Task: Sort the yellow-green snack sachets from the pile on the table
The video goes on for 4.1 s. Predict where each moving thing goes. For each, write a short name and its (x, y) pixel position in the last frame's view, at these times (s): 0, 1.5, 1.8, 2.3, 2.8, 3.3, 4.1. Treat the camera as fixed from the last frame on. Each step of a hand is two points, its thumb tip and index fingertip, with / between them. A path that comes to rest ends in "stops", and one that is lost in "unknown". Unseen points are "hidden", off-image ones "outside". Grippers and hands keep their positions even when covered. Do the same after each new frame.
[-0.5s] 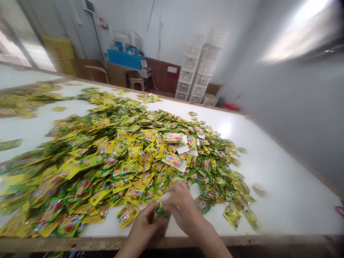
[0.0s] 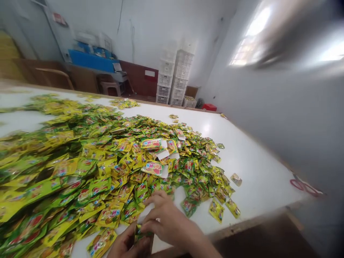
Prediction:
small carton of yellow-green snack sachets: (142, 234) (149, 231) (149, 232) (144, 240) (141, 240) (140, 239) (144, 234)
right hand: (142, 228)/(142, 227) (157, 224)/(154, 219) (153, 232)/(149, 224) (148, 239)/(142, 236) (142, 244)/(144, 239) (147, 231)/(144, 227) (147, 226)/(148, 219)

